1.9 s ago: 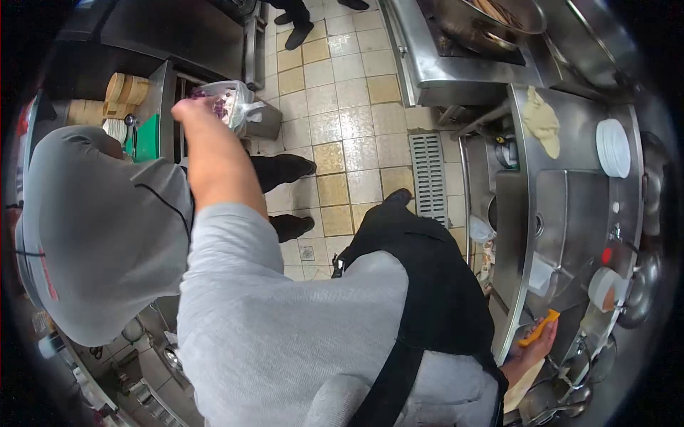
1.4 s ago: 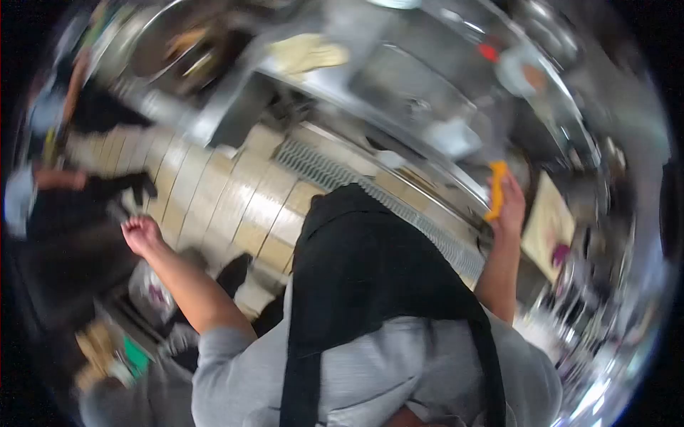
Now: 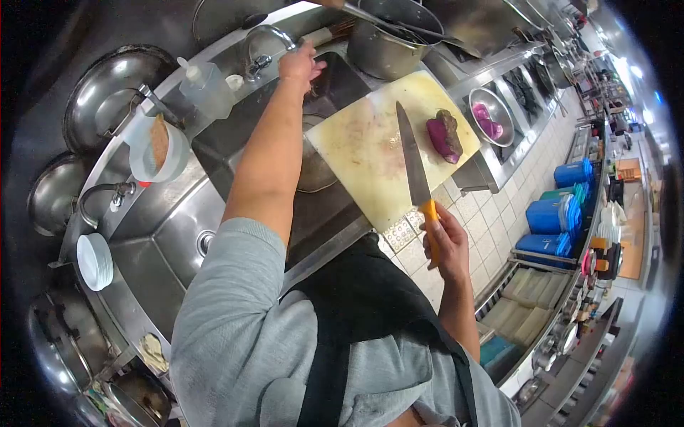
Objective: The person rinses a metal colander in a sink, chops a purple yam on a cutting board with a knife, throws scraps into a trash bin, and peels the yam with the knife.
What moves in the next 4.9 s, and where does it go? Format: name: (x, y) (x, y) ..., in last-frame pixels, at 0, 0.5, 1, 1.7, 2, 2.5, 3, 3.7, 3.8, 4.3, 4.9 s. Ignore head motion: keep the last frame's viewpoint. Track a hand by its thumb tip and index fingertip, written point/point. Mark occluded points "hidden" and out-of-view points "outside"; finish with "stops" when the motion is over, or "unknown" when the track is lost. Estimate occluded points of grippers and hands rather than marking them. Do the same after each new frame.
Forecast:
large knife with orange handle: (419, 179) (316, 108) (374, 124) (482, 188) (470, 201) (461, 194) (453, 194) (451, 192) (451, 192) (438, 170) (409, 158)
purple yam piece with brown skin: (445, 137) (445, 137) (445, 137) (445, 137) (447, 138) (406, 145) (415, 159) (404, 147) (404, 146) (417, 159) (420, 158)
left hand: (311, 43)/(314, 52) (323, 100)/(315, 112) (330, 72)/(326, 80) (430, 111)/(414, 101) (448, 131)/(437, 109) (397, 166)/(384, 130) (408, 174)/(396, 152) (382, 138)/(379, 118) (380, 136)/(379, 117) (400, 165)/(390, 139) (394, 170)/(383, 147)
right hand: (432, 221)/(432, 204) (337, 140)/(330, 118) (395, 172)/(389, 147) (478, 232)/(485, 217) (467, 236)/(472, 224) (459, 231)/(462, 217) (448, 219)/(447, 218) (450, 225)/(452, 220) (449, 224)/(452, 219) (440, 207)/(444, 196) (414, 192)/(423, 192)

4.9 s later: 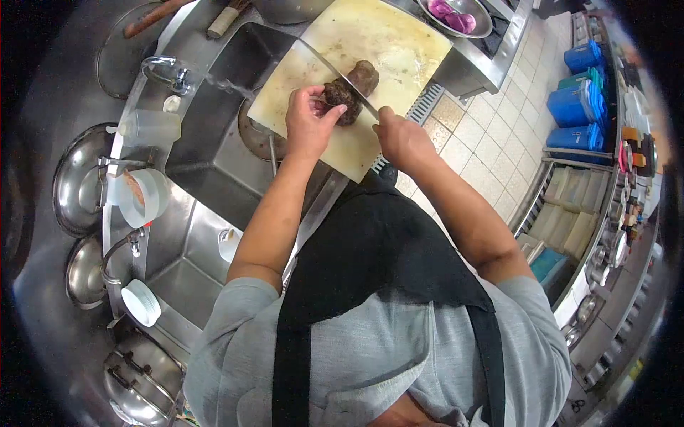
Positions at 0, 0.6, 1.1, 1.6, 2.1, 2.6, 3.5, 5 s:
large knife with orange handle: (355, 92) (355, 91) (354, 93) (354, 97) (360, 95) (359, 92) (358, 90) (369, 91)
purple yam piece with brown skin: (351, 92) (348, 86) (362, 76) stops
purple yam piece with brown skin: hidden hidden hidden (332, 109) (309, 112) (315, 100) (304, 95) (304, 95)
left hand: (343, 111)/(321, 93) (354, 104)/(322, 82) (347, 47)/(338, 26) (319, 79)/(295, 58) (292, 114)/(291, 94) (300, 98)/(296, 81) (224, 39)/(223, 45) (205, 62)/(207, 65)

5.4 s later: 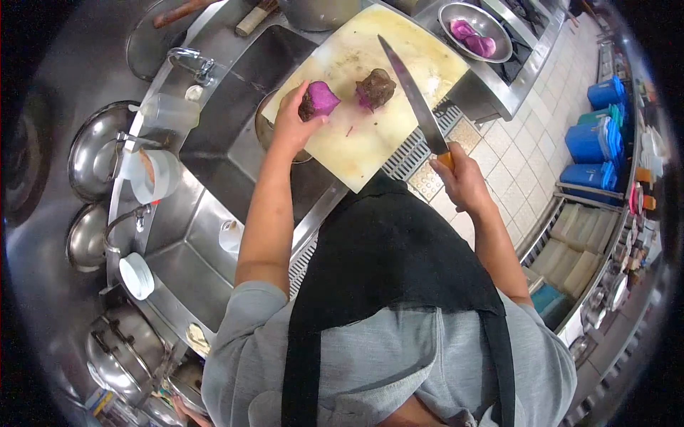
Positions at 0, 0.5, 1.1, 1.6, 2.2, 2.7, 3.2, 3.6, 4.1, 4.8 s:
large knife with orange handle: (424, 117) (438, 134) (396, 133) (423, 119) (433, 125) (429, 125) (428, 124) (428, 123) (426, 124) (379, 115)
purple yam piece with brown skin: (375, 90) (375, 90) (375, 90) (375, 90) (375, 90) (368, 85) (346, 87) (321, 102) (312, 109) (326, 112)
purple yam piece with brown skin: (317, 101) (320, 116) (313, 126) (312, 106) (290, 95) stops
left hand: (327, 119)/(308, 83) (298, 113)/(320, 104) (280, 117)/(318, 119) (296, 85)/(314, 101) (353, 80)/(337, 60) (363, 67)/(374, 75) (328, 74)/(350, 69) (303, 100)/(314, 84) (280, 100)/(310, 86) (294, 89)/(341, 89)
right hand: (434, 162)/(445, 158) (454, 180)/(459, 171) (413, 177)/(418, 163) (429, 161)/(433, 152) (437, 164)/(442, 155) (435, 167)/(439, 160) (433, 164)/(439, 159) (431, 165)/(437, 158) (434, 156)/(438, 154) (410, 148)/(409, 163)

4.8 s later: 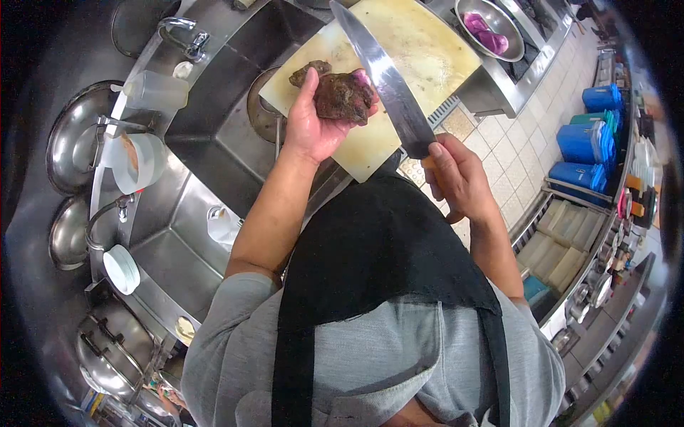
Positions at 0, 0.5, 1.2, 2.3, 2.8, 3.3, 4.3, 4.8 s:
large knife with orange handle: (402, 107) (395, 112) (402, 101) (393, 71) (375, 98) (369, 97) (398, 88) (397, 88)
purple yam piece with brown skin: (343, 97) (340, 99) (344, 91) (355, 90) (346, 78) (346, 81) (349, 83) (359, 93)
left hand: (308, 68)/(359, 73) (306, 68)/(343, 69) (314, 61)/(344, 63) (324, 62)/(353, 64) (305, 60)/(337, 56) (306, 61)/(333, 56) (310, 58)/(347, 58) (331, 61)/(362, 69)
right hand: (434, 145)/(429, 160) (431, 144)/(424, 161) (432, 141)/(429, 158) (413, 107)/(417, 125) (425, 149)/(418, 126) (406, 142)/(402, 120) (430, 115)/(418, 134) (426, 110)/(416, 132)

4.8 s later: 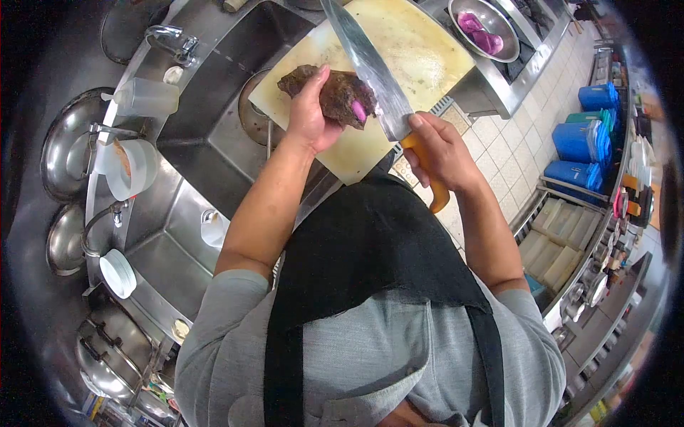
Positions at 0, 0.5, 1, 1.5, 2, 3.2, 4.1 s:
large knife with orange handle: (385, 94) (392, 64) (385, 88) (375, 81) (372, 88) (383, 89) (369, 85)
purple yam piece with brown skin: (346, 99) (350, 95) (342, 89) (347, 98) (341, 87) (338, 87) (343, 82)
left hand: (318, 67)/(350, 74) (314, 66)/(349, 69) (309, 60)/(347, 62) (323, 67)/(353, 71) (310, 59)/(350, 60) (301, 57)/(333, 62) (302, 61)/(325, 61)
right hand: (414, 117)/(405, 138) (410, 92)/(412, 109) (415, 113)/(410, 135) (401, 103)/(395, 124) (401, 127)/(399, 119) (413, 116)/(407, 138) (402, 129)/(396, 109)

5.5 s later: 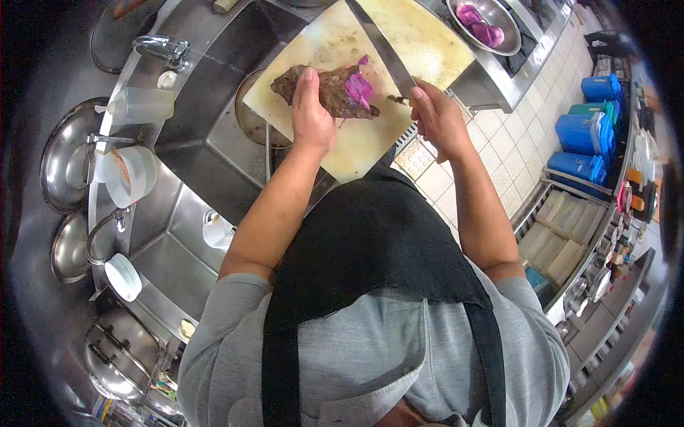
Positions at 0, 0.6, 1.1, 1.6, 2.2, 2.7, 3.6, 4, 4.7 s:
large knife with orange handle: (395, 67) (391, 78) (363, 97) (413, 76) (391, 75) (379, 85) (361, 105) (382, 120) (364, 71)
purple yam piece with brown skin: (345, 93) (351, 89) (345, 81) (334, 82) (370, 105) (349, 91) (327, 91) (319, 91) (360, 112)
left hand: (300, 72)/(324, 69) (305, 66)/(336, 62) (302, 62)/(331, 54) (290, 68)/(322, 57) (350, 88)/(367, 83) (323, 79)/(340, 68) (292, 74)/(309, 67) (283, 78)/(295, 73) (322, 91)/(337, 84)
right hand: (414, 90)/(411, 87) (422, 102)/(411, 122) (398, 137)/(396, 114) (428, 101)/(415, 113) (411, 109)/(400, 105) (413, 130)/(406, 115) (400, 145)/(399, 120) (417, 159)/(415, 136) (389, 107)/(386, 89)

